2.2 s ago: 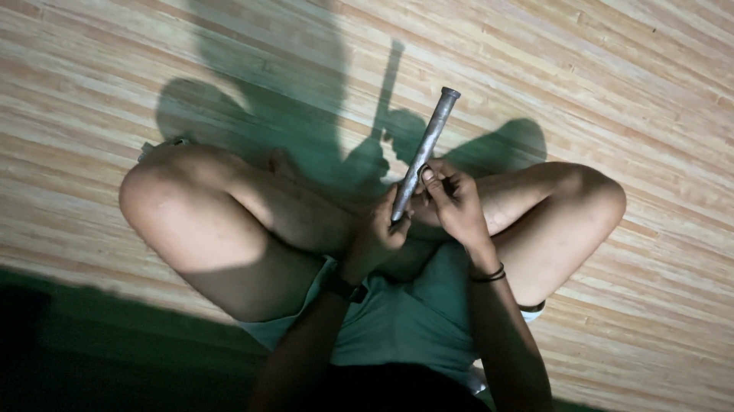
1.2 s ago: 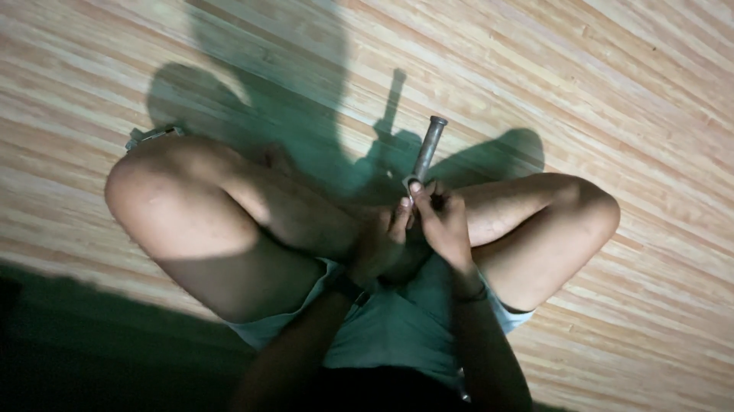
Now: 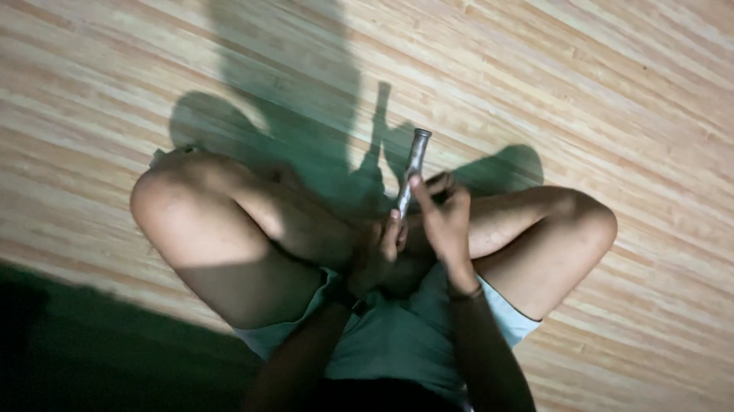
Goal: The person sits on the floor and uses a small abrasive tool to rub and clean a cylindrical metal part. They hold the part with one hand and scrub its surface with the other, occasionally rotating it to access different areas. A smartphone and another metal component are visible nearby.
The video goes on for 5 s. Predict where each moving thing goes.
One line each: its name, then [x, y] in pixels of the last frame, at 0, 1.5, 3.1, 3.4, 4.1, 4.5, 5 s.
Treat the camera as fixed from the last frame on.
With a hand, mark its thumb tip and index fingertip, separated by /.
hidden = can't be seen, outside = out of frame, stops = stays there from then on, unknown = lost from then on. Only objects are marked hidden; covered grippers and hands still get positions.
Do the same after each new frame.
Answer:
silver metal tube with flanged end: [408, 185] [404, 176] [523, 318] [507, 337] [447, 198] [421, 214] [403, 199]
small piece of brown sandpaper: [416, 181] [429, 186] [542, 314] [487, 309] [501, 240] [475, 227] [439, 223]
left hand: [391, 209]/[401, 243] [390, 202]/[400, 224] [476, 367]/[478, 337] [470, 385]/[457, 371] [435, 257]/[434, 241] [419, 255]/[433, 261] [376, 246]/[401, 251]
right hand: [413, 176]/[422, 200] [434, 184]/[432, 188] [493, 281]/[518, 293] [507, 296]/[498, 278] [495, 253]/[512, 226] [466, 234]/[467, 240] [441, 230]/[444, 227]

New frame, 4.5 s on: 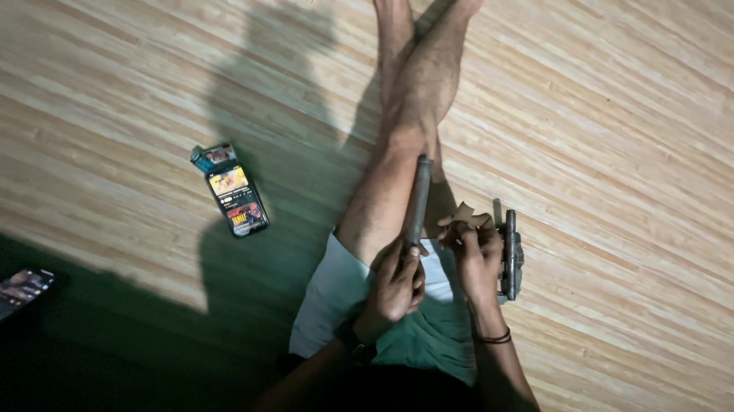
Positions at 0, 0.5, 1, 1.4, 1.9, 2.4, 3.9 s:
silver metal tube with flanged end: [417, 212] [401, 195] [400, 198] [413, 209] [399, 199] [397, 202] [540, 258]
small piece of brown sandpaper: [464, 217] [434, 206] [414, 191] [419, 193] [409, 202] [410, 187] hidden
left hand: [416, 248]/[429, 255] [378, 237]/[400, 242] [397, 233]/[395, 248] [410, 239]/[400, 250] [391, 233]/[387, 254] [378, 231]/[390, 249] [509, 293]/[509, 282]
right hand: [457, 224]/[458, 229] [436, 212]/[439, 210] [414, 202]/[410, 188] [427, 212]/[418, 194] [417, 225]/[428, 232] [423, 209]/[406, 197] [545, 270]/[532, 250]

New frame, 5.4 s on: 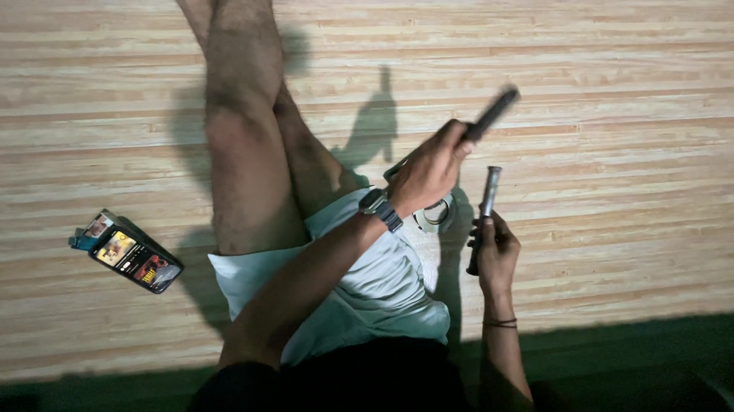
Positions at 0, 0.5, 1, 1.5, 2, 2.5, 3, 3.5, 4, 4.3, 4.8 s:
silver metal tube with flanged end: [484, 220] [447, 196] [439, 197] [436, 201] [449, 208] [484, 220] [466, 212] [445, 200] [426, 196] [428, 196] [428, 186]
dark metal rod: [461, 140] [373, 163] [351, 197] [319, 199] [351, 184] [417, 191] [419, 194] [422, 192] [412, 196] [410, 198] [377, 225]
left hand: [467, 148]/[475, 142] [356, 124]/[393, 145] [345, 166]/[387, 151] [314, 166]/[357, 139] [353, 165]/[373, 141] [430, 181]/[419, 179] [429, 191]/[405, 181] [432, 202]/[406, 184] [435, 202]/[413, 195] [434, 206]/[398, 199] [411, 198]/[424, 207]
right hand: [488, 219]/[486, 211] [449, 202]/[455, 188] [438, 208]/[445, 191] [438, 210]/[445, 197] [450, 215]/[458, 204] [482, 226]/[493, 220] [465, 220]/[474, 212] [446, 210]/[454, 198] [424, 209]/[430, 193] [430, 209]/[433, 195] [431, 199]/[431, 185]

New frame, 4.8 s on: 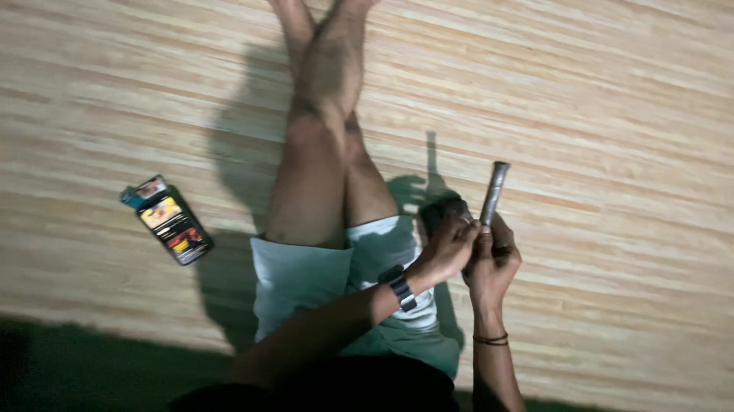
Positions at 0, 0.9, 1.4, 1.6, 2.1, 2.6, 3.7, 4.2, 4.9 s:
silver metal tube with flanged end: [487, 213] [366, 215] [339, 224] [337, 229] [340, 233] [334, 237] [337, 238] [336, 236] [331, 237]
small piece of brown sandpaper: hidden [372, 198] [330, 230] [335, 237] [325, 216] [325, 200] [325, 213] [322, 204] [326, 229]
dark metal rod: [438, 235] [344, 288] stops
left hand: [472, 219]/[479, 231] [356, 227]/[381, 253] [330, 236]/[355, 259] [328, 243]/[353, 271] [335, 240]/[356, 263] [325, 235]/[350, 264] [322, 238]/[352, 263] [325, 235]/[355, 253] [316, 239]/[347, 264]
right hand: [488, 225]/[490, 212] [397, 208]/[378, 196] [339, 233]/[344, 231] [342, 238]/[350, 241] [322, 211]/[337, 225] [325, 198]/[338, 214] [323, 207]/[333, 226] [322, 203]/[335, 219] [320, 225]/[335, 239]

